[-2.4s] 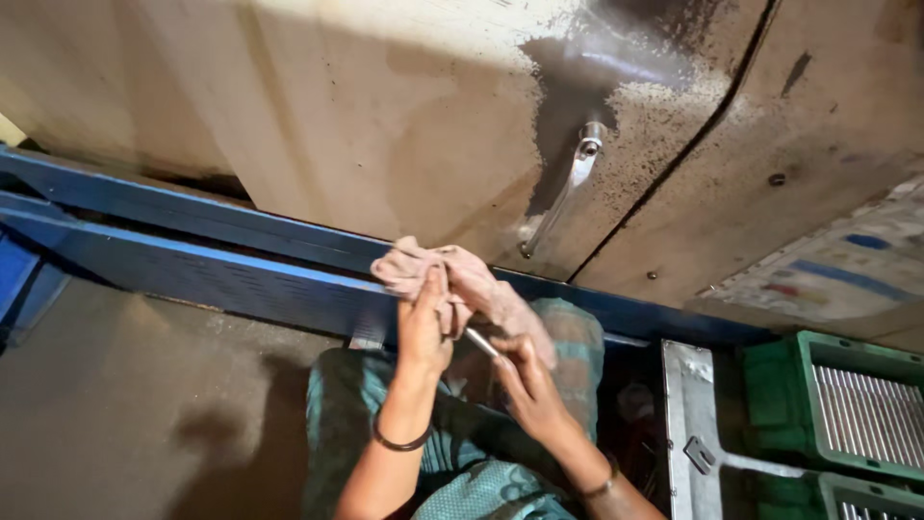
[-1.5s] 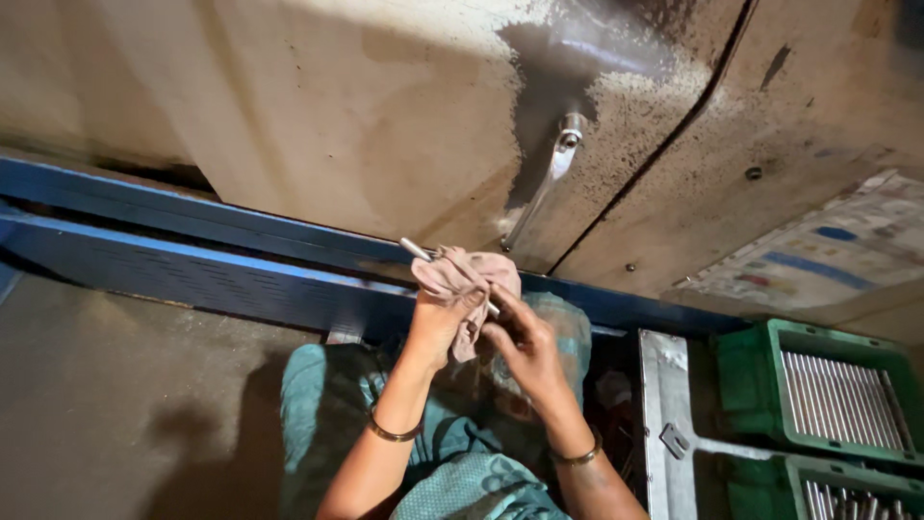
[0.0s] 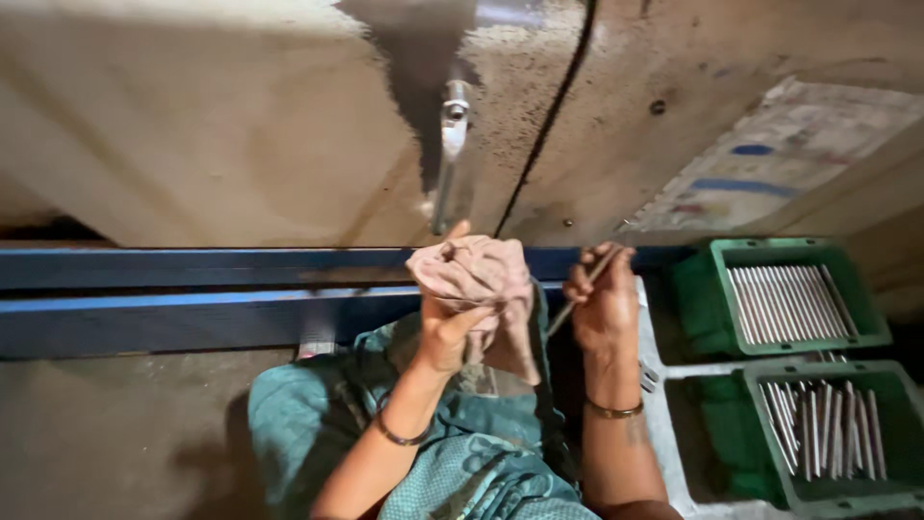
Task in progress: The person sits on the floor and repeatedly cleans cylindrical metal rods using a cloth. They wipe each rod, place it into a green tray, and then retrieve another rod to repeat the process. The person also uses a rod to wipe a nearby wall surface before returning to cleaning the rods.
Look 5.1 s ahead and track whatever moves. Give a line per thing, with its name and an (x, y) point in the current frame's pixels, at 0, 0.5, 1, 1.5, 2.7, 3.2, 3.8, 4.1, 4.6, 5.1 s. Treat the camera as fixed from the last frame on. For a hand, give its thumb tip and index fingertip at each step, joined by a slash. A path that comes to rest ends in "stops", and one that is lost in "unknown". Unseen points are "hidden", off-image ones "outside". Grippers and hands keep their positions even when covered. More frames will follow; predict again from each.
pinkish cloth rag: (476, 277) (615, 294) (665, 313) stops
steel rod: (580, 292) (660, 285) (650, 283) (559, 258) (643, 7) outside outside outside outside outside
left hand: (483, 312)/(456, 245) (597, 361)/(595, 313) (577, 330)/(586, 290) (527, 325)/(538, 309) (412, 54)/(469, 9) outside outside outside outside outside
right hand: (639, 240)/(603, 243) (639, 271)/(657, 274) (663, 263)/(693, 235) (583, 229)/(586, 189) (588, 26)/outside outside outside outside outside outside

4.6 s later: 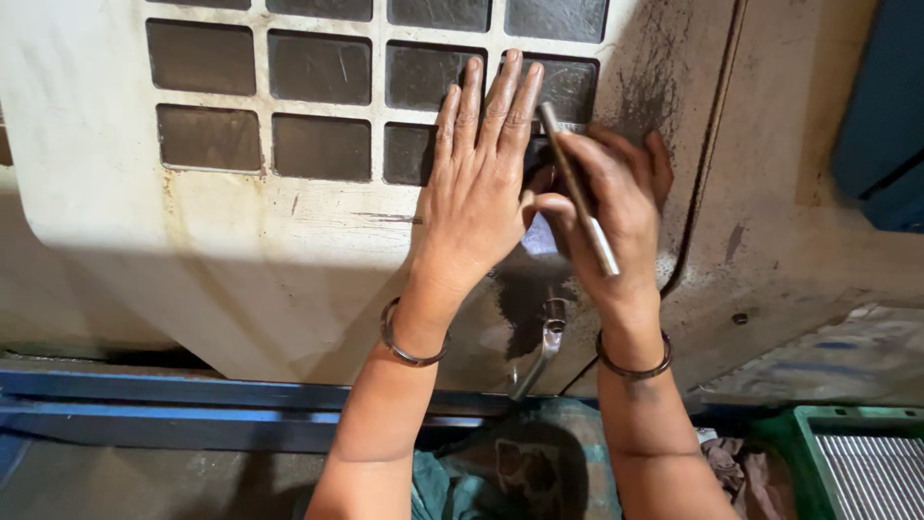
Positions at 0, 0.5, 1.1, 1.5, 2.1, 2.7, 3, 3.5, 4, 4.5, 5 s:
steel rod: (577, 189) (599, 190) (548, 224) (593, 191) (628, 192) (575, 160) (569, 161) (563, 171) (562, 162) (599, 146) (601, 146)
left hand: (558, 186)/(528, 67) (553, 169)/(549, 79) (477, 157)/(490, 77) (503, 139)/(503, 78) (537, 170)/(574, 119) (519, 123)/(524, 103) (517, 117)/(519, 92) (516, 125)/(518, 97) (520, 128)/(512, 76) (515, 110)/(509, 75) (533, 117)/(488, 45)
right hand: (527, 204)/(568, 138) (548, 190)/(590, 135) (508, 249)/(519, 183) (539, 206)/(579, 146) (613, 185)/(591, 149) (557, 148)/(548, 143) (535, 166)/(548, 139) (524, 188)/(539, 155) (533, 174)/(544, 139) (574, 144)/(588, 111) (568, 144)/(595, 103)

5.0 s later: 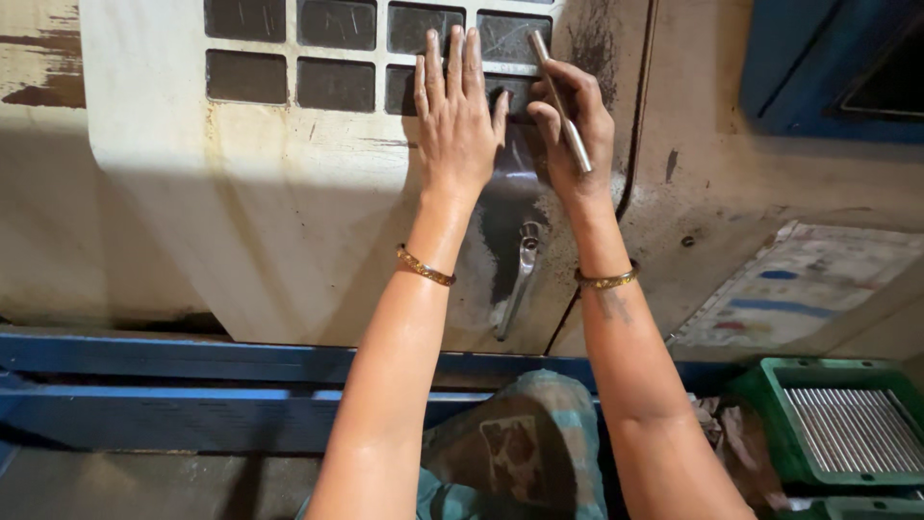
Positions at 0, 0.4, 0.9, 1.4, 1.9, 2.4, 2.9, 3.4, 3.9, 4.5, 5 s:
steel rod: (560, 101) (551, 107) (546, 106) (522, 107) (533, 140) (583, 125) (644, 103) (643, 111) (640, 111) (650, 117) (652, 119)
left hand: (506, 90)/(467, 27) (505, 94)/(474, 36) (502, 127)/(478, 62) (524, 180)/(492, 132) (511, 231)/(514, 181) (517, 252)/(517, 189) (521, 259)/(537, 209) (514, 270)/(537, 225) (509, 273)/(534, 225) (511, 281)/(535, 239) (513, 283)/(539, 245)
right hand: (533, 100)/(554, 67) (519, 103)/(543, 67) (515, 107)/(535, 69) (496, 114)/(509, 81) (509, 154)/(513, 117) (553, 130)/(562, 88) (609, 114)/(626, 76) (612, 120)/(624, 75) (605, 117)/(622, 74) (615, 124)/(626, 82) (616, 126)/(630, 86)

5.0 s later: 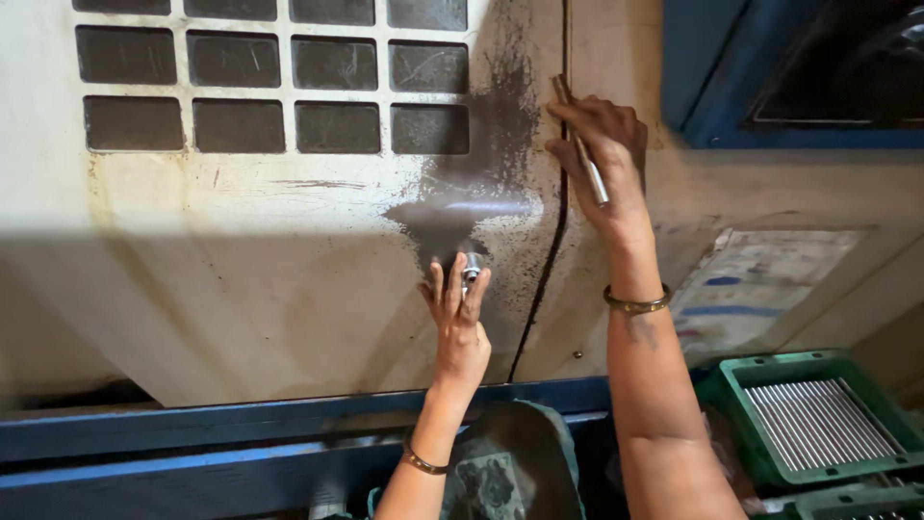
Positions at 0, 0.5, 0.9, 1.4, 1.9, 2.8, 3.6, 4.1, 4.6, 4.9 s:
steel rod: (580, 139) (592, 140) (617, 149) (622, 157) (625, 164) (621, 173) (626, 166) (595, 220) (622, 170) (627, 166)
right hand: (547, 147)/(554, 107) (550, 138)/(568, 98) (597, 135)/(596, 110) (600, 144)/(601, 122) (601, 144)/(595, 148) (595, 156)/(590, 155) (599, 144)/(606, 161) (549, 195)/(583, 194) (587, 158)/(592, 168) (599, 139)/(602, 153)

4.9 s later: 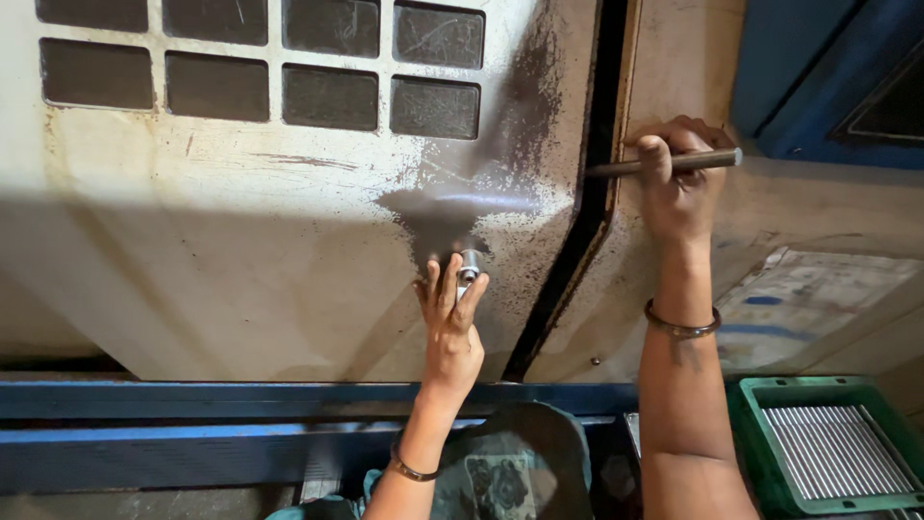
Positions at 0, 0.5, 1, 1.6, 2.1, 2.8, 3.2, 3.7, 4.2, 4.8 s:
steel rod: (664, 163) (664, 168) (719, 168) (800, 175) (783, 167) (502, 195) (519, 185) (497, 181) (496, 155) (488, 155)
steel rod: hidden hidden hidden hidden (533, 151) (533, 151) (559, 149) (578, 150) (584, 165) (542, 167)
sliding machine door with window grid and handle: (276, 185) (272, 184) (264, 183) (236, 189) (197, 196) (185, 201) (194, 200) (193, 205) (215, 211) (209, 210)
left hand: (461, 313)/(484, 278) (461, 313)/(483, 279) (441, 305)/(462, 276) (396, 300)/(413, 264) (363, 305)/(373, 263) (364, 315)/(376, 281) (372, 318)/(385, 284) (372, 321)/(386, 288) (378, 320)/(396, 289) (377, 324)/(394, 291)
right hand: (636, 130)/(636, 146) (652, 143)/(633, 150) (736, 163)/(698, 139) (826, 156)/(763, 147) (762, 151)/(736, 146) (512, 149)/(495, 144) (549, 137)/(527, 132) (556, 127)/(511, 141) (519, 136)/(521, 146) (465, 164)/(511, 143)

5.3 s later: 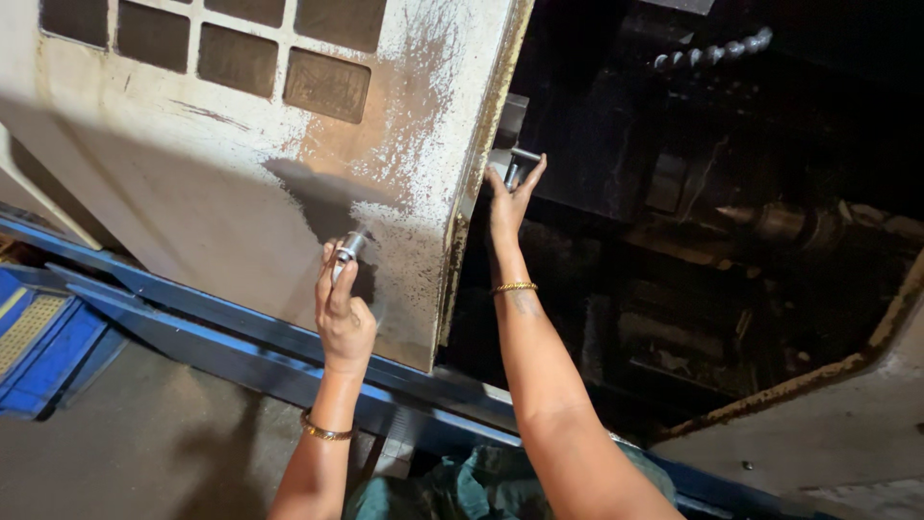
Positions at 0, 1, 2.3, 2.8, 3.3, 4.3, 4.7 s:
steel rod: (513, 173) (586, 208) outside outside outside outside hidden
sliding machine door with window grid and handle: (224, 144) (233, 116) (355, 157) (458, 189) (521, 205) (528, 260) (528, 260)
left hand: (342, 290)/(349, 263) (347, 274)/(336, 240) (447, 282)/(457, 283) (579, 332)/(590, 329) (634, 359)/(645, 331) outside/(704, 515) outside/(718, 516)
right hand: (489, 165)/(548, 149) (526, 176)/(552, 144) outside (763, 470)/(766, 449) unknown

